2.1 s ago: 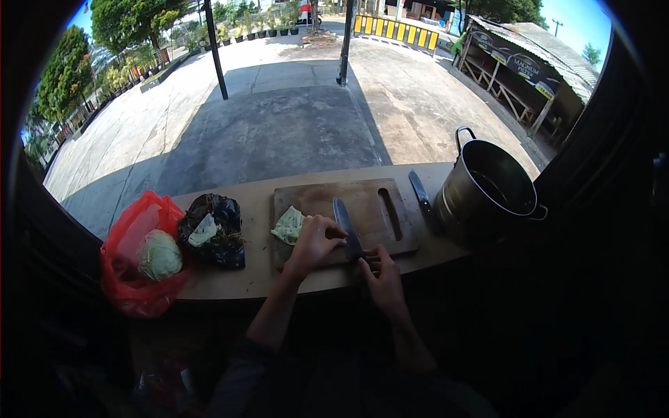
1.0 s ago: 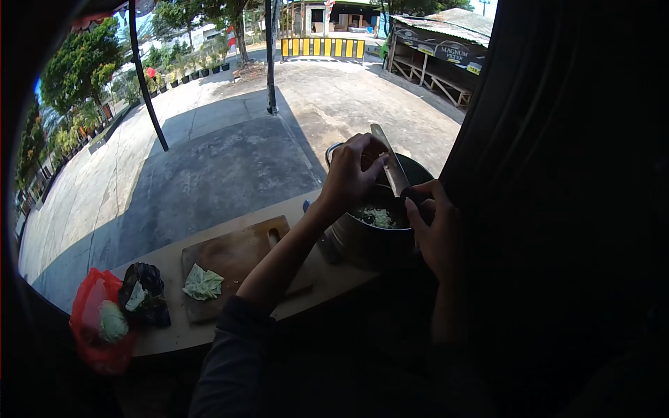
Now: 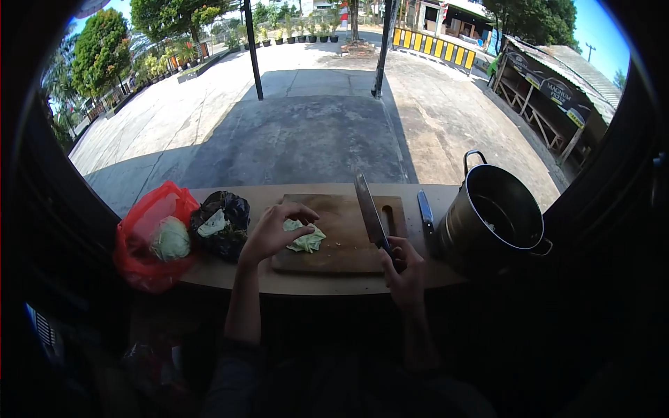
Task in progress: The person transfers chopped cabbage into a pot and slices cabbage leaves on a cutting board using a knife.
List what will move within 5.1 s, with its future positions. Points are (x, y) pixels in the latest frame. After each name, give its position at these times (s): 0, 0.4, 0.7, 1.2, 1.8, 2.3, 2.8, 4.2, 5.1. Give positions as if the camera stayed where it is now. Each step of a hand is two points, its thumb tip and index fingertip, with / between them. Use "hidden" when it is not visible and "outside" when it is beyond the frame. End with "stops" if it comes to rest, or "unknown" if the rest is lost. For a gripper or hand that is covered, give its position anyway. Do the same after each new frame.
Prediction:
large kitchen knife with black handle: (371, 216) (343, 226) (353, 232) (355, 240) (357, 251) (357, 249) (348, 228) (343, 225) (346, 240)
small cabbage leaf: hidden (304, 231) (317, 225) (337, 238) (344, 248) (342, 251) (347, 248) stops
left hand: (316, 224)/(317, 215) (306, 238)/(302, 229) (306, 220)/(307, 215) (341, 248)/(336, 235) (347, 257)/(344, 245) (347, 254)/(347, 240) (345, 254)/(347, 242) (342, 252)/(343, 240) (341, 252)/(341, 240)
right hand: (381, 250)/(384, 241) (352, 262)/(356, 254) (358, 266)/(362, 261) (363, 269)/(368, 261) (366, 281)/(375, 276) (365, 282)/(376, 281) (359, 264)/(364, 258) (356, 263)/(360, 254) (359, 274)/(366, 268)

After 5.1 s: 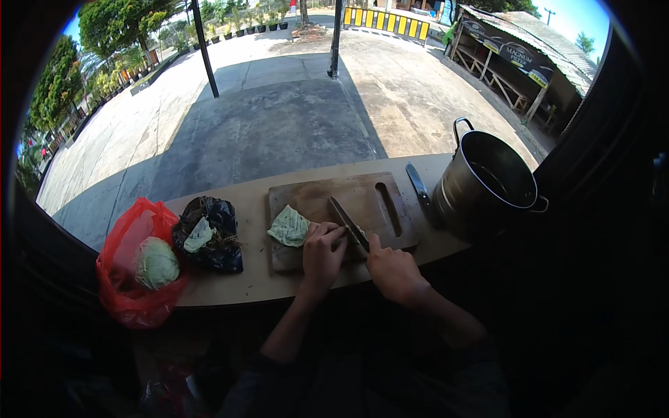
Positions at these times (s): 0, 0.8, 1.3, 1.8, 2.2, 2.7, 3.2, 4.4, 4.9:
large kitchen knife with black handle: (350, 226) (351, 224) (351, 220) (339, 211) (344, 218) (345, 218) (346, 220) (349, 224) (342, 213)
right hand: (371, 259)/(377, 251) (368, 258)/(377, 250) (374, 247)/(380, 242) (363, 245)/(364, 239) (368, 252)/(371, 245) (367, 253)/(372, 245) (366, 246)/(373, 238) (364, 260)/(372, 252) (366, 241)/(370, 232)

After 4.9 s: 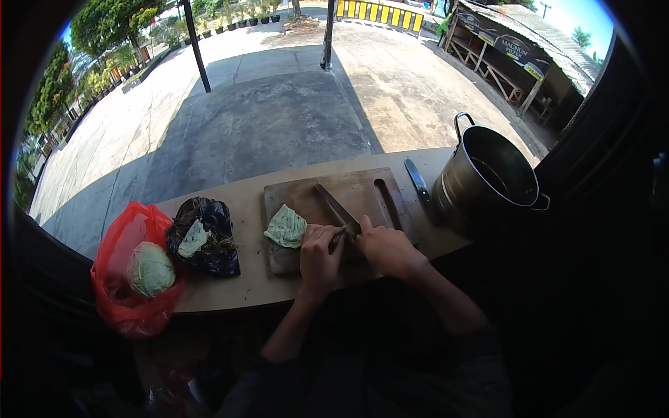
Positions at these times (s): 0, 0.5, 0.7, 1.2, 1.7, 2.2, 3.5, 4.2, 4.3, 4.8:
right hand: (366, 241)/(370, 231) (365, 258)/(366, 246) (358, 241)/(359, 233) (362, 246)/(369, 239) (360, 254)/(362, 248) (367, 259)/(368, 250) (359, 243)/(367, 234) (353, 237)/(355, 230) (357, 234)/(359, 227) (356, 253)/(358, 247)

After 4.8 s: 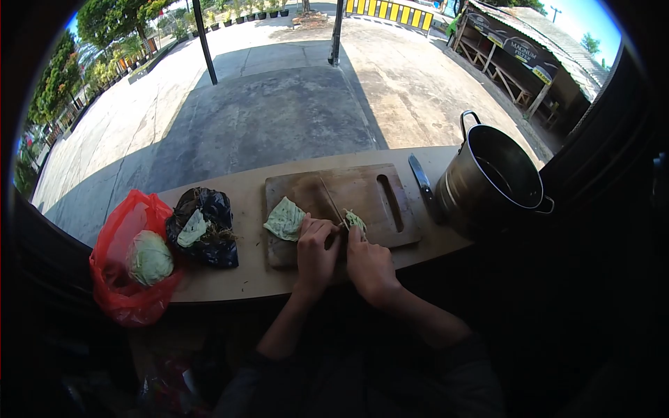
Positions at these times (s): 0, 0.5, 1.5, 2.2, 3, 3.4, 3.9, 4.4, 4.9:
large kitchen knife with black handle: (334, 206) (338, 215) (331, 205) (330, 211) (328, 218) (324, 209) (320, 208) (330, 218) (337, 213)
small cabbage leaf: (352, 222) (350, 222) (342, 230) (340, 231) (351, 224) (342, 224) (353, 223) stops
broad pale green cabbage leaf: (284, 219) (284, 219) (284, 219) (284, 219) (284, 219) (284, 219) (284, 219) (284, 219) (298, 222)
left hand: (339, 233)/(336, 229) (339, 235)/(337, 226) (334, 232)/(329, 227) (332, 233)/(331, 227) (330, 236)/(321, 226) (331, 234)/(321, 228) (330, 235)/(325, 229) (328, 235)/(326, 226) (310, 240)/(304, 228)
right hand: (355, 249)/(358, 243) (360, 246)/(363, 239) (358, 232)/(358, 225) (356, 238)/(357, 231) (349, 252)/(353, 245) (349, 235)/(351, 226) (342, 235)/(345, 230) (344, 249)/(354, 242) (347, 245)/(358, 239)

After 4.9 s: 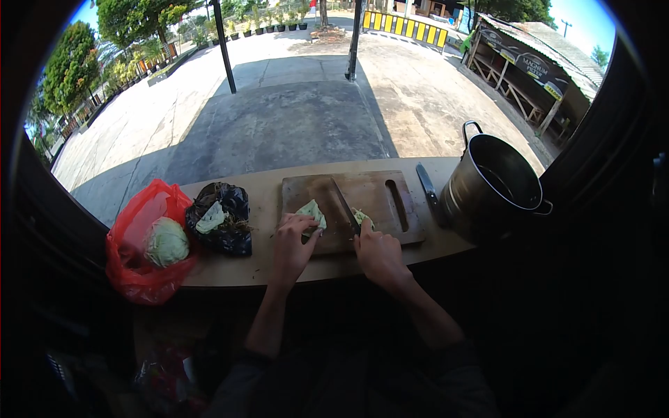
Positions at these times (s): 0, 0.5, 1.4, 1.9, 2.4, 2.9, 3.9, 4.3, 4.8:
large kitchen knife with black handle: (347, 209) (342, 216) (343, 219) (342, 218) (346, 222) (343, 227) (301, 230) (317, 235) (350, 218)
broad pale green cabbage leaf: (310, 217) (322, 231) (331, 234) (321, 232) (298, 214) (277, 215) (260, 208) (280, 218) (323, 232)
left hand: (321, 233)/(316, 222) (321, 226)/(316, 217) (328, 243)/(325, 232) (316, 231)/(316, 220) (292, 201)/(289, 201) (270, 200)/(269, 194) (245, 190)/(246, 185) (265, 199)/(268, 195) (317, 214)/(310, 204)
right hand: (355, 239)/(365, 234) (351, 245)/(363, 241) (354, 247)/(364, 243) (356, 250)/(368, 248) (358, 251)/(370, 248) (352, 255)/(364, 252) (312, 258)/(323, 253) (333, 267)/(343, 263) (359, 248)/(370, 248)

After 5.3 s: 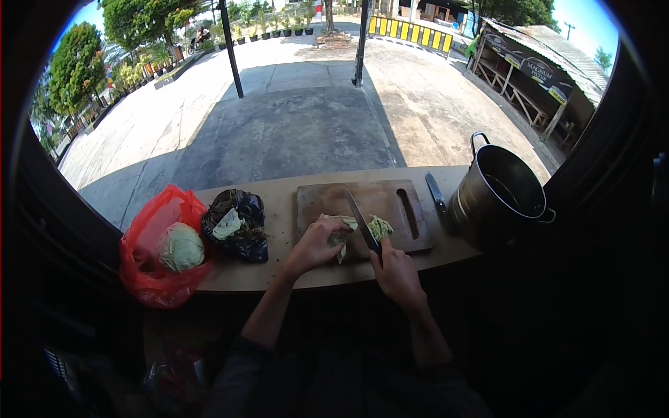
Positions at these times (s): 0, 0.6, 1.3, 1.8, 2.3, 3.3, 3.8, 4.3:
large kitchen knife with black handle: (362, 224) (365, 223) (361, 234) (359, 232) (349, 211) (351, 216) (351, 215) (346, 203)
right hand: (372, 253)/(383, 252) (374, 252)/(384, 250) (365, 263)/(375, 264) (362, 266)/(372, 266) (357, 245)/(363, 239) (359, 253)/(364, 249) (359, 246)/(366, 242) (360, 232)/(363, 228)

